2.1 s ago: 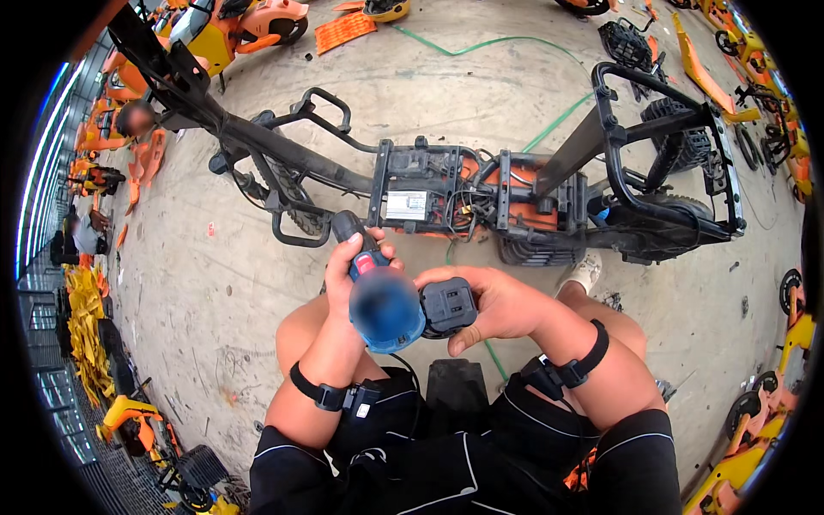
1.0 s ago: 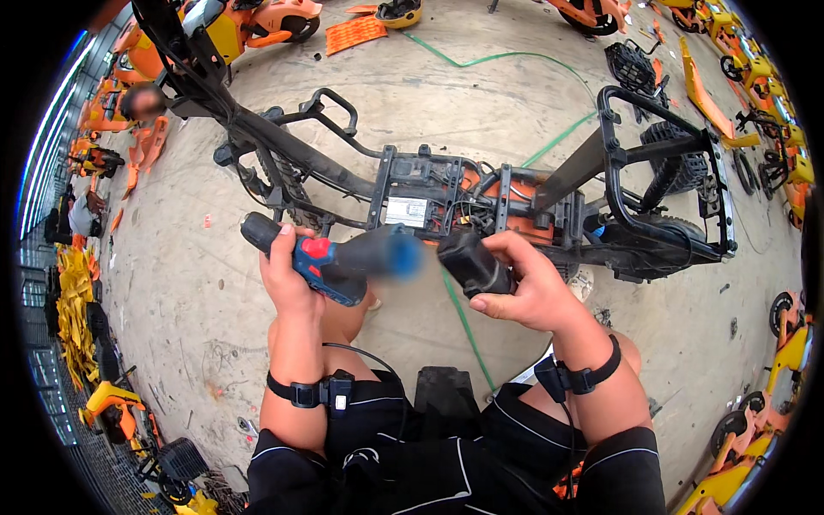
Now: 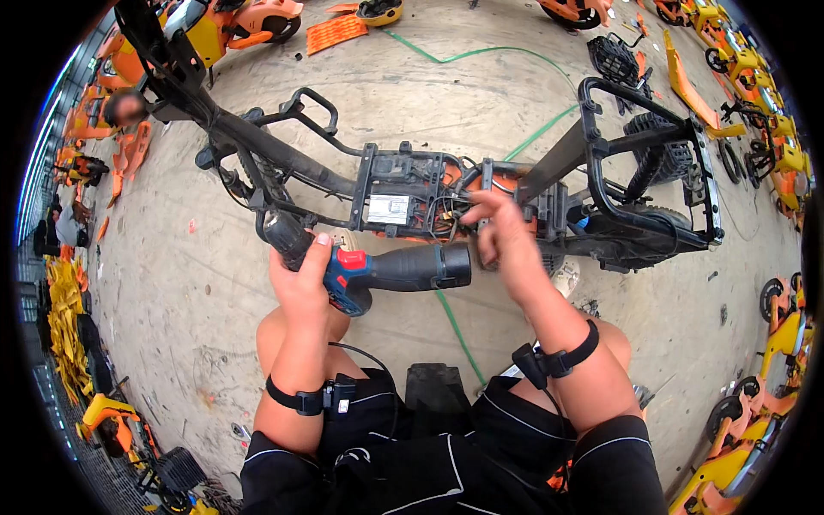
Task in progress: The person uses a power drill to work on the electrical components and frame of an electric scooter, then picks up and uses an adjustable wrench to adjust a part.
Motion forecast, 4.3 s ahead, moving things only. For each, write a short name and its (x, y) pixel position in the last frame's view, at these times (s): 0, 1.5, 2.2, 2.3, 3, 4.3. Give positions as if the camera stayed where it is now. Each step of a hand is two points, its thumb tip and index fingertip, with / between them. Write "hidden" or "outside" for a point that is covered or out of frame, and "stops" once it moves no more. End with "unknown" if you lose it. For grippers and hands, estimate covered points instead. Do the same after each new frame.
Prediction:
blue and black cordless drill: (360, 269) (407, 280) (466, 240) (458, 238) (423, 245) (431, 246)
black drill battery pack: (452, 265) hidden (474, 316) (483, 315) hidden hidden
left hand: (319, 236)/(312, 230) (346, 218)/(383, 229) (395, 235)/(405, 240) (395, 237)/(402, 240) (406, 254)/(429, 245) (418, 260)/(438, 240)
right hand: (505, 207)/(473, 196) (427, 312)/(409, 262) (450, 274)/(453, 253) (454, 269)/(460, 250) (468, 236)/(469, 228) (468, 233)/(472, 223)

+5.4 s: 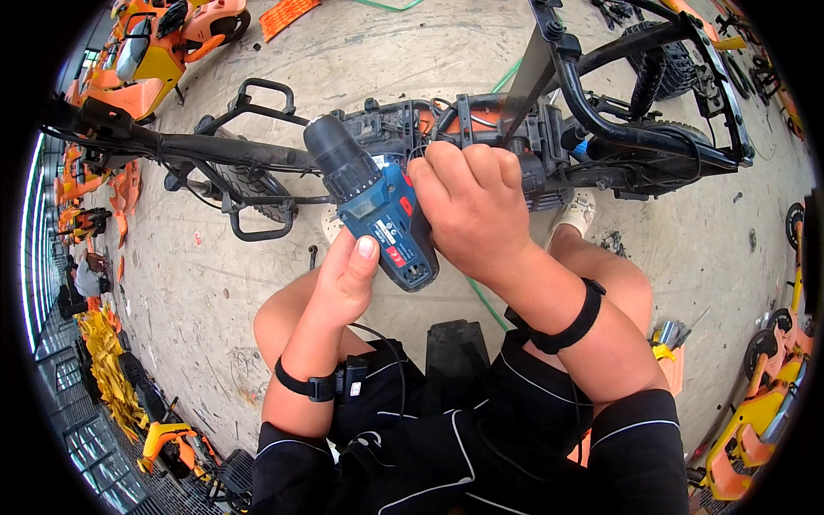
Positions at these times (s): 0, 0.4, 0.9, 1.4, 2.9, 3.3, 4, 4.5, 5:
blue and black cordless drill: (385, 212) (385, 212) (384, 212) (386, 210) (389, 212) (388, 213) (391, 210) (449, 182) (444, 184)
black drill battery pack: hidden hidden hidden hidden hidden hidden hidden (443, 273) (444, 314)
left hand: (364, 233)/(400, 204) (367, 235)/(404, 203) (366, 235)/(404, 204) (367, 231)/(403, 201) (372, 238)/(403, 203) (372, 238)/(401, 203) (370, 232)/(401, 204) (382, 224)/(393, 210) (392, 231)/(395, 220)
right hand: (427, 188)/(429, 178) (427, 187)/(430, 178) (426, 189)/(429, 180) (425, 185)/(426, 173) (428, 189)/(426, 173) (429, 193)/(429, 181) (434, 196)/(425, 172) (421, 236)/(407, 188) (445, 222)/(420, 220)

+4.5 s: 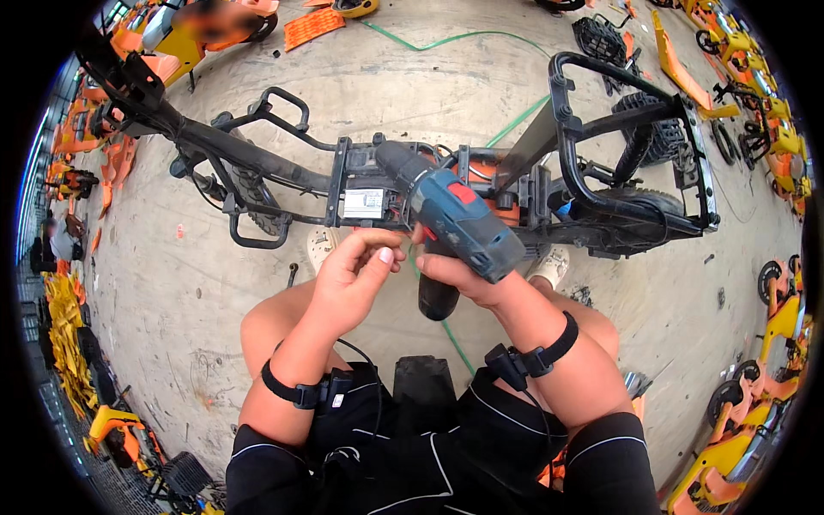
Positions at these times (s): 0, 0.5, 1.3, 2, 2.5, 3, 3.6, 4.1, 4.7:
blue and black cordless drill: (453, 225) (451, 226) (455, 224) (470, 235) (466, 243) (445, 242) (441, 249) (382, 281) (368, 276)
black drill battery pack: (436, 304) (435, 339) (423, 330) (432, 341) (470, 356) (457, 357) (455, 363) (430, 378) (411, 349)
small metal screwdriver bit: hidden hidden hidden hidden (369, 202) (317, 210) (337, 216) (318, 249) (351, 243)
left hand: (387, 253)/(397, 242) (393, 261)/(397, 251) (410, 263)/(401, 236) (437, 260)/(424, 236) (361, 222)/(362, 202) (331, 216)/(329, 201) (333, 223)/(349, 197) (362, 248)/(348, 232) (372, 236)/(359, 236)
right hand: (422, 269)/(415, 225) (447, 259)/(424, 255) (451, 252)/(422, 238) (465, 272)/(432, 243) (498, 281)/(429, 268) (477, 282)/(412, 274) (470, 282)/(409, 280) (403, 280)/(370, 313) (369, 286)/(372, 298)

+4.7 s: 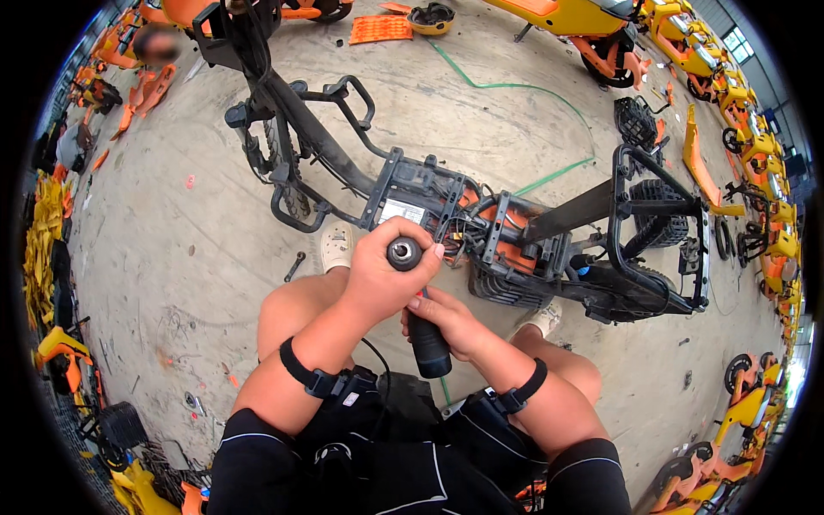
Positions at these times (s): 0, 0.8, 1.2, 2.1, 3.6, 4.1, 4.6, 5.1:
blue and black cordless drill: (416, 286) (418, 287) (420, 287) (422, 286) (543, 265) (540, 199) (537, 184) (536, 174)
black drill battery pack: (434, 362) (440, 367) (440, 367) (437, 371) (537, 340) (538, 267) (547, 246) (559, 236)
small metal screwdriver bit: (402, 251) (404, 251) (405, 249) (403, 238) hidden hidden (500, 193) (500, 193)
left hand: (437, 251)/(426, 248) (442, 252)/(430, 249) (441, 254)/(430, 249) (447, 245)/(430, 242) (451, 256)/(439, 229) (454, 214)/(443, 190) (451, 205)/(442, 187) (455, 186)/(450, 178)
right hand: (412, 296)/(404, 307) (414, 299)/(408, 311) (416, 299)/(410, 312) (415, 301)/(406, 308) (523, 279)/(527, 260) (527, 206)/(526, 211) (527, 194)/(529, 198) (524, 190)/(527, 194)

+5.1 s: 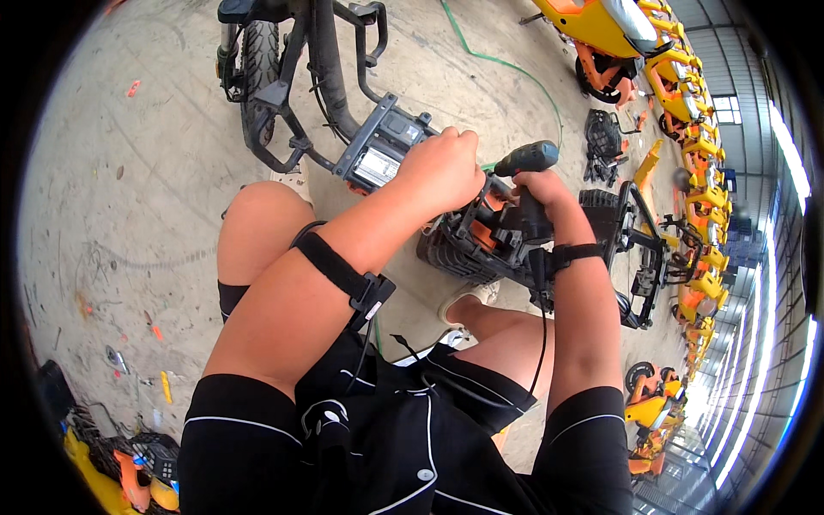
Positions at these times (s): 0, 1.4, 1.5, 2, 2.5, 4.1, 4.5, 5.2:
blue and black cordless drill: (530, 167) (533, 169) (534, 171) (521, 166) (535, 172) (518, 203) (520, 194) (520, 227)
black drill battery pack: (536, 230) (529, 226) (520, 222) (526, 223) (532, 225) (515, 236) (520, 225) (508, 281)
left hand: (472, 164)/(466, 152) (488, 166)/(475, 157) (490, 165)/(477, 156) (483, 151)/(471, 142) (482, 152)/(471, 141) (559, 151)/(548, 160) (533, 130)/(528, 144) (565, 112)/(556, 123)
right hand: (515, 179)/(514, 181) (519, 172)/(520, 179) (520, 168)/(520, 177) (526, 146)/(514, 152) (520, 175)/(518, 179) (506, 180)/(505, 178) (502, 179)/(502, 181) (516, 160)/(515, 160)

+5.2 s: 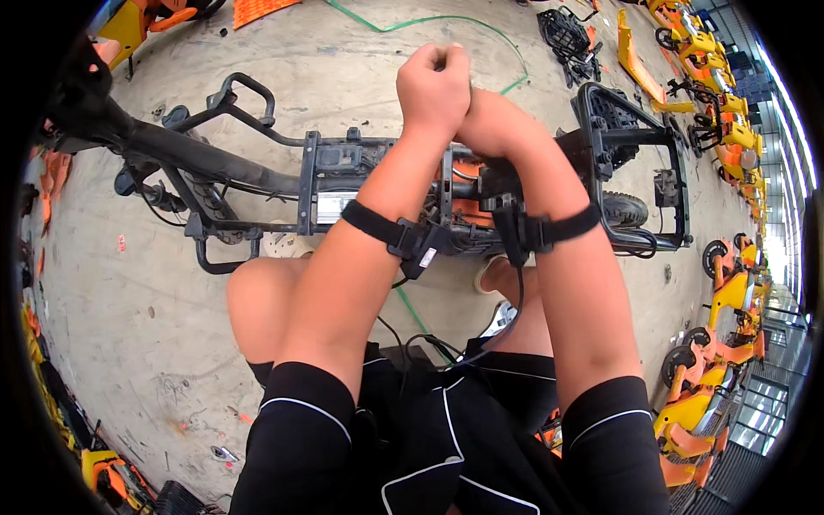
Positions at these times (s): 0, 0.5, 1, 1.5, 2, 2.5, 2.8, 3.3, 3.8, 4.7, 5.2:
blue and black cordless drill: (492, 193) (500, 229) (499, 236) (490, 220) (494, 211) (498, 236) (504, 260) (494, 254) (495, 251) (500, 218) (496, 220)
black drill battery pack: (505, 257) (509, 315) (509, 313) (536, 286) (537, 284) (538, 281) (527, 291) (514, 294) (522, 288) (520, 299) (497, 306)
left hand: (457, 48)/(460, 64) (452, 175)/(440, 168) (455, 180)/(443, 169) (456, 179)/(442, 169) (465, 190)/(455, 182) (508, 191)/(495, 181) (520, 197)/(511, 200) (520, 175)/(506, 192) (515, 174)/(503, 187) (361, 74)/(376, 75) (300, 172)/(297, 164)
right hand: (445, 129)/(449, 126) (485, 246)/(479, 230) (484, 255)/(477, 237) (483, 246)/(473, 227) (509, 234)/(484, 211) (475, 249)/(469, 234) (471, 251)/(463, 236) (465, 237)/(464, 233) (472, 241)/(469, 237) (485, 240)/(467, 211) (484, 234)/(470, 209)

